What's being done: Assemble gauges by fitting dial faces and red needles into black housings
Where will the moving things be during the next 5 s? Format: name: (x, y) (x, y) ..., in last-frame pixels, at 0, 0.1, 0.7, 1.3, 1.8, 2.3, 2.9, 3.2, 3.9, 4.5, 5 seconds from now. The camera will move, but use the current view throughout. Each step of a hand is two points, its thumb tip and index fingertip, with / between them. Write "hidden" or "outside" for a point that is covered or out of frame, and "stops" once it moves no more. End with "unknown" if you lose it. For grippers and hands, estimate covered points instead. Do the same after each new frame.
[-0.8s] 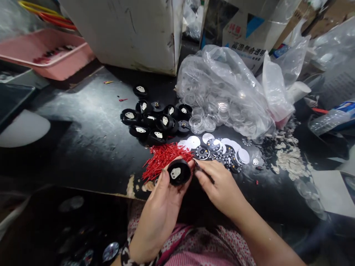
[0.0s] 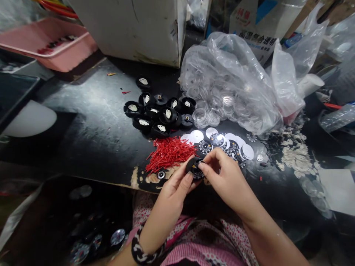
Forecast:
black gauge housing: (195, 168) (195, 170) (164, 178) (179, 170) (177, 169) (174, 168) (188, 169) (188, 174) (189, 166) (188, 164) (185, 162)
printed dial face: (197, 169) (197, 171) (166, 177) (180, 170) (177, 169) (175, 168) (191, 172) (191, 176) (192, 167) (189, 164) (185, 162)
red needle: hidden hidden hidden (194, 167) (198, 170) (194, 173) (193, 175) (193, 173) (192, 167) (189, 165) hidden
clear round gauge cover: hidden hidden hidden hidden hidden hidden hidden hidden hidden (208, 115) (185, 162)
left hand: (191, 173)/(191, 159) (194, 176)/(194, 161) (165, 177)/(166, 169) (178, 170)/(181, 162) (178, 169)/(183, 163) (178, 172)/(177, 156) (193, 175)/(193, 164) (191, 177)/(192, 167) (188, 168)/(191, 159) (181, 163)/(188, 154) (172, 162)/(186, 159)
right hand: (202, 164)/(205, 165) (202, 168)/(205, 165) (192, 161)/(194, 165) (196, 168)/(198, 171) (201, 171)/(201, 172) (199, 172)/(200, 177) (198, 174)/(198, 181) (196, 178)/(202, 188) (197, 162)/(196, 167) (205, 116)/(202, 113) (194, 169)/(184, 159)

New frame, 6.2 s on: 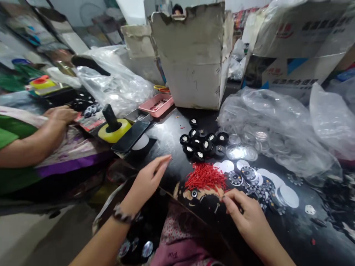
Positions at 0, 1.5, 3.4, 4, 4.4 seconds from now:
black gauge housing: (194, 123) (216, 206) (210, 205) (208, 200) (206, 197)
printed dial face: hidden (249, 183) (211, 204) (209, 199) (208, 196)
left hand: (165, 164)/(168, 158) (209, 196)/(218, 196) (215, 206)/(214, 195) unknown
right hand: (224, 197)/(223, 208) (247, 187)/(248, 176) unknown

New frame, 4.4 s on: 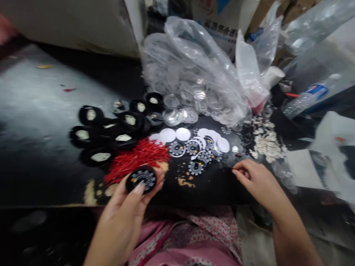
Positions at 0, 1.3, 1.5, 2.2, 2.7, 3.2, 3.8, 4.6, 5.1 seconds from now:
black gauge housing: (141, 181) (159, 170) (160, 171) (157, 178) (162, 170) (163, 172) (159, 171) (171, 180) hidden
printed dial face: (143, 180) (161, 170) (162, 172) (161, 181) (164, 171) (165, 172) (160, 170) hidden hidden
clear round gauge cover: hidden hidden hidden hidden hidden (186, 113) (193, 115) (167, 182) hidden
left hand: (143, 179)/(146, 171) (159, 176)/(159, 162) (162, 177)/(163, 165) (160, 183)/(162, 172) (153, 174)/(161, 163) (156, 174)/(160, 160) (150, 168)/(161, 163) (180, 182)/(180, 165) (71, 237)/(64, 213)
right hand: (235, 170)/(234, 173) (167, 175)/(166, 181) (170, 174)/(170, 182) (168, 184)/(178, 196) (169, 170)/(169, 177) (170, 156)/(169, 162) (204, 115)/(200, 112) (172, 156)/(179, 173) (156, 177)/(159, 187)

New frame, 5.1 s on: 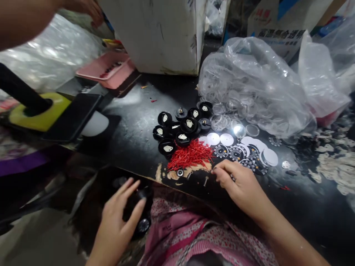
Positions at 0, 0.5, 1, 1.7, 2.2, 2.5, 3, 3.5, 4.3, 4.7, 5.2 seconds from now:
black gauge housing: (168, 148) (179, 162) (195, 183) (198, 168) (211, 169) (216, 174) (217, 182) (187, 172) (205, 166) (206, 171) (210, 167)
printed dial face: (221, 151) (222, 151) (232, 154) (248, 156) (227, 171) (222, 178) (217, 183) (188, 173) (207, 167) (209, 174) (211, 170)
right hand: (210, 174)/(210, 183) (223, 157)/(223, 146) (234, 156)/(230, 149) (245, 159)/(243, 159) (231, 167)/(224, 163) (224, 171)/(223, 171) (224, 180)/(221, 172) (209, 159)/(211, 161) (214, 170)/(213, 176) (215, 176)/(218, 186) (216, 170)/(213, 172)

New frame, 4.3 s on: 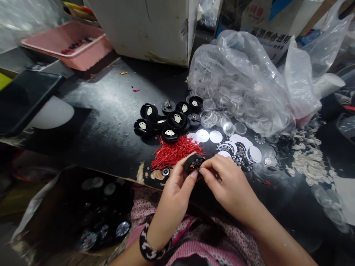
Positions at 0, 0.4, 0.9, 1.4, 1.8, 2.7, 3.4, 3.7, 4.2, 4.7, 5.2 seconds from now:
black gauge housing: (194, 164) (195, 169) (198, 165) (199, 163) (197, 163) (207, 179) hidden hidden hidden hidden hidden
black gauge housing: (170, 134) (170, 134) (170, 134) (170, 134) (170, 134) (170, 134) (170, 134) (170, 134) (158, 142) (197, 168) (207, 171)
printed dial face: (224, 156) (224, 156) (224, 156) (224, 156) (224, 156) (224, 156) (224, 156) (224, 156) (228, 159) (215, 173) (214, 173)
clear round gauge cover: (228, 128) (228, 128) (228, 128) (232, 126) (210, 155) (207, 179) hidden hidden hidden hidden hidden
left hand: (197, 169)/(196, 157) (197, 175)/(197, 164) (197, 172)/(197, 157) (192, 167)/(192, 153) (189, 160)/(199, 157) (210, 183)/(212, 167) (153, 210)/(159, 187) (159, 147)/(153, 135) (162, 146)/(158, 134) (191, 160)/(197, 157) (203, 170)/(206, 159)
right hand: (203, 169)/(202, 174) (204, 175)/(207, 185) (205, 169)/(201, 171) (225, 133)/(227, 124) (220, 151)/(211, 141) (210, 156)/(212, 173) (213, 169)/(212, 181) (187, 186)/(194, 195) (226, 162)/(225, 154) (213, 175)/(209, 166) (213, 164)/(217, 168)

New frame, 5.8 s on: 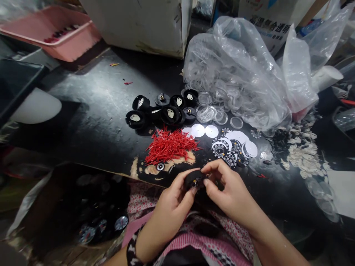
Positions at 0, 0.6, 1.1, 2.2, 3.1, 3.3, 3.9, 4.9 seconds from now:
black gauge housing: (195, 181) (163, 169) (160, 170) (144, 165) (154, 169) (156, 170) (175, 161) (185, 163)
printed dial face: (197, 183) (161, 169) (165, 170) (136, 167) (146, 171) (148, 172) (172, 161) (183, 163)
red needle: hidden (185, 157) (239, 176) (261, 184) stops
red needle: hidden hidden hidden hidden hidden (187, 158) (182, 172) (185, 166)
left hand: (195, 184)/(198, 171) (162, 167)/(165, 157) (159, 168)/(158, 156) (144, 165)/(146, 156) unknown
right hand: (205, 180)/(202, 173) (189, 157)/(190, 160) (244, 181)/(244, 185) (191, 164)/(191, 165) (190, 158)/(190, 159) (191, 158)/(192, 163) (190, 169)/(189, 174) (192, 168)/(189, 168)

